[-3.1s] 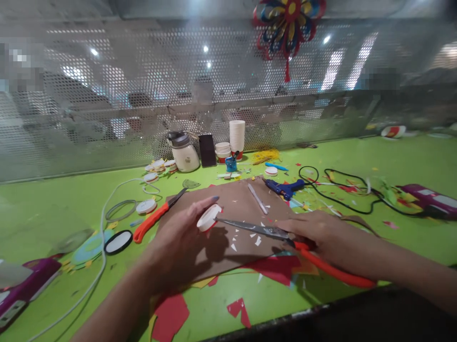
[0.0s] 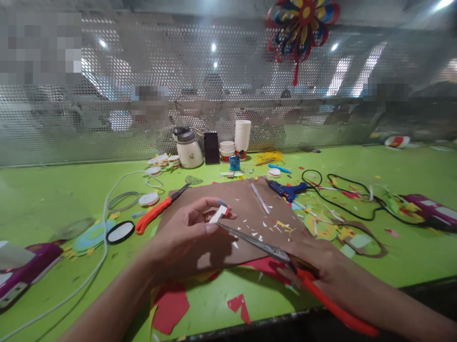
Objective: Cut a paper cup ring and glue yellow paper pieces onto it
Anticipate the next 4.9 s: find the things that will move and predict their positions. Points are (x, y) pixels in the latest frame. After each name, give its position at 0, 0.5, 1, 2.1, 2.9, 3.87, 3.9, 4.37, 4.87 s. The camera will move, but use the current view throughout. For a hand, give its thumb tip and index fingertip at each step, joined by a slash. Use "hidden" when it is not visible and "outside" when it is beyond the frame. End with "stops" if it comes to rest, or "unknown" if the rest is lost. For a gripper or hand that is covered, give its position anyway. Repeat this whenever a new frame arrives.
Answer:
white and red paper cup ring: (220, 215) (219, 214) (219, 213) (207, 200) (196, 194) (197, 193) (197, 193) (203, 199) (202, 199)
scissors with red and yellow handles: (287, 258) (286, 261) (286, 262) (265, 217) (255, 229) (258, 230) stops
left hand: (222, 227)/(226, 211) (219, 226)/(225, 209) (221, 224)/(224, 209) (212, 213)/(209, 189) (207, 203)/(198, 184) (204, 204)/(195, 182) (203, 204)/(195, 181) (208, 209)/(202, 185) (207, 208)/(201, 184)
right hand: (290, 269)/(278, 267) (286, 273)/(278, 274) (287, 273)/(276, 272) (259, 229)/(247, 216) (270, 246)/(249, 221) (275, 246)/(255, 224) (275, 246)/(255, 223) (278, 239)/(255, 218) (277, 237)/(256, 216)

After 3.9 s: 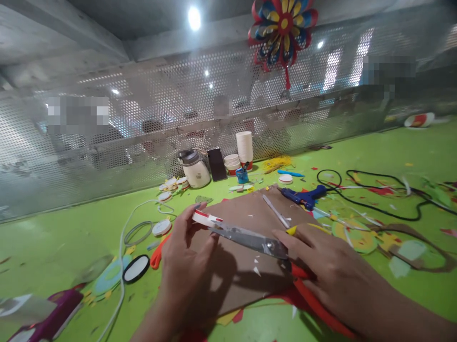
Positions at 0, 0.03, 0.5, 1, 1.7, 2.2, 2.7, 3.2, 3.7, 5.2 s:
white and red paper cup ring: (206, 219) (207, 218) (214, 224) (212, 224) (214, 224) (213, 224) (214, 223) (214, 223) (215, 223) (238, 237)
scissors with red and yellow handles: (280, 251) (280, 251) (283, 251) (284, 250) (285, 249) (286, 250) (286, 253) (287, 254) (287, 255) (292, 261)
left hand: (215, 229)/(202, 206) (215, 229)/(203, 206) (221, 234)/(211, 208) (219, 234)/(209, 208) (216, 234)/(209, 204) (219, 234)/(208, 204) (218, 231)/(207, 205) (219, 233)/(206, 205) (221, 231)/(207, 204) (245, 248)/(238, 225)
right hand: (305, 270)/(275, 244) (305, 269)/(275, 244) (306, 261)/(274, 237) (305, 259)/(275, 235) (304, 252)/(278, 236) (301, 251)/(276, 240) (303, 259)/(276, 242) (303, 261)/(276, 242) (303, 261)/(276, 246) (254, 239)/(246, 238)

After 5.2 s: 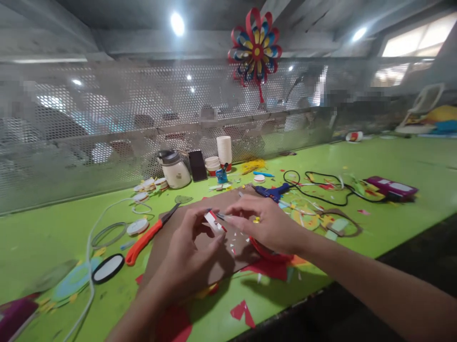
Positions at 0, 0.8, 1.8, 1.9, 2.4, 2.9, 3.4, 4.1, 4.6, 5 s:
white and red paper cup ring: (215, 223) (216, 225) (215, 216) (219, 217) (216, 219) (213, 216) (222, 214) (218, 226) (217, 222) (200, 212)
left hand: (221, 231)/(216, 213) (223, 236)/(219, 218) (221, 229)/(213, 206) (222, 229)/(215, 208) (221, 231)/(207, 211) (220, 229)/(203, 209) (220, 225)/(212, 202) (213, 220)/(229, 215) (218, 234)/(223, 208) (198, 210)/(202, 206)
right hand: (228, 219)/(222, 221) (219, 228)/(223, 228) (217, 219)/(221, 232) (215, 229)/(219, 237) (215, 227)/(216, 247) (222, 203)/(226, 222) (224, 207)/(229, 218) (220, 220)/(227, 228) (219, 218)/(222, 226) (228, 200)/(235, 215)

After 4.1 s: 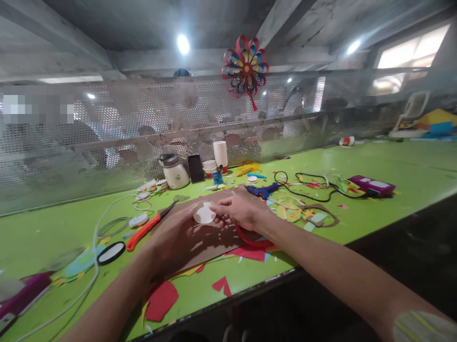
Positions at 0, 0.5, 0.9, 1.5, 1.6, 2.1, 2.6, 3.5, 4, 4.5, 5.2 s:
white and red paper cup ring: (205, 214) (203, 209) (190, 202) (169, 201) (167, 202) (189, 223) (184, 225) (165, 217) (114, 234) (162, 209) (194, 194)
stack of craft paper with brown top sheet: (211, 232) (211, 232) (211, 232) (211, 232) (211, 232) (211, 232) (204, 225) stops
left hand: (200, 208)/(215, 206) (202, 218)/(208, 198) (188, 200)/(193, 198) (176, 203)/(175, 200) (177, 205)/(176, 202) (193, 225)/(193, 224) (186, 229)/(188, 220) (168, 220)/(172, 213) (130, 232)/(133, 227) unknown
right hand: (207, 209)/(213, 216) (205, 207)/(208, 215) (216, 194)/(221, 207) (221, 213)/(224, 214) (219, 215)/(222, 217) (214, 267)/(211, 261) (219, 246)/(218, 255) (214, 258)/(214, 261) (214, 258)/(212, 263) (213, 261)/(212, 262) (207, 260)/(209, 260)

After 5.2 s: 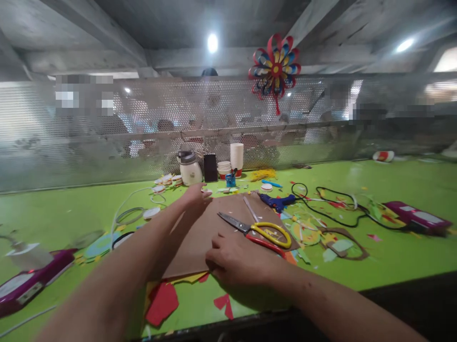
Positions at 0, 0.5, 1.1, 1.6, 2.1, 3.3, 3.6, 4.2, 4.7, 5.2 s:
white and red paper cup ring: (206, 193) (221, 182) stops
small yellow paper piece: hidden hidden hidden hidden hidden hidden hidden (206, 265) (213, 232) (227, 221)
left hand: (210, 191)/(208, 186) (224, 182)/(222, 179) (221, 182)/(219, 178) (195, 285)/(211, 254) (192, 259)/(194, 262) (195, 257)/(194, 264) (204, 253)/(208, 238) (203, 260)/(205, 246) (203, 252)/(204, 238) (230, 219)/(225, 222)
right hand: (213, 268)/(215, 268) (209, 269)/(215, 268) (219, 271)/(221, 273) (219, 262)/(218, 262) (251, 260)/(249, 257) (255, 261)/(253, 258) (214, 276)/(219, 274) (218, 266)/(213, 273) (213, 237)/(220, 242) (224, 220)/(228, 225)

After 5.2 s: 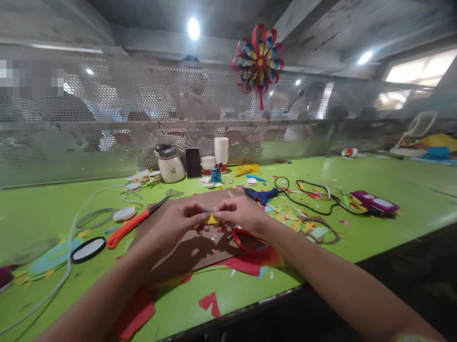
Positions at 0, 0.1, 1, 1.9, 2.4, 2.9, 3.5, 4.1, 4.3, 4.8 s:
left hand: (214, 216)/(210, 220) (218, 219)/(212, 224) (208, 213)/(210, 218) (216, 228)/(212, 229) (213, 229)/(213, 230) (217, 227)/(220, 228) (218, 226)/(217, 232) stops
right hand: (208, 217)/(213, 223) (211, 219)/(214, 220) (217, 226)/(216, 220) (222, 226)/(210, 225) (215, 229)/(213, 230) (216, 219)/(219, 220) (215, 224)/(219, 221) stops

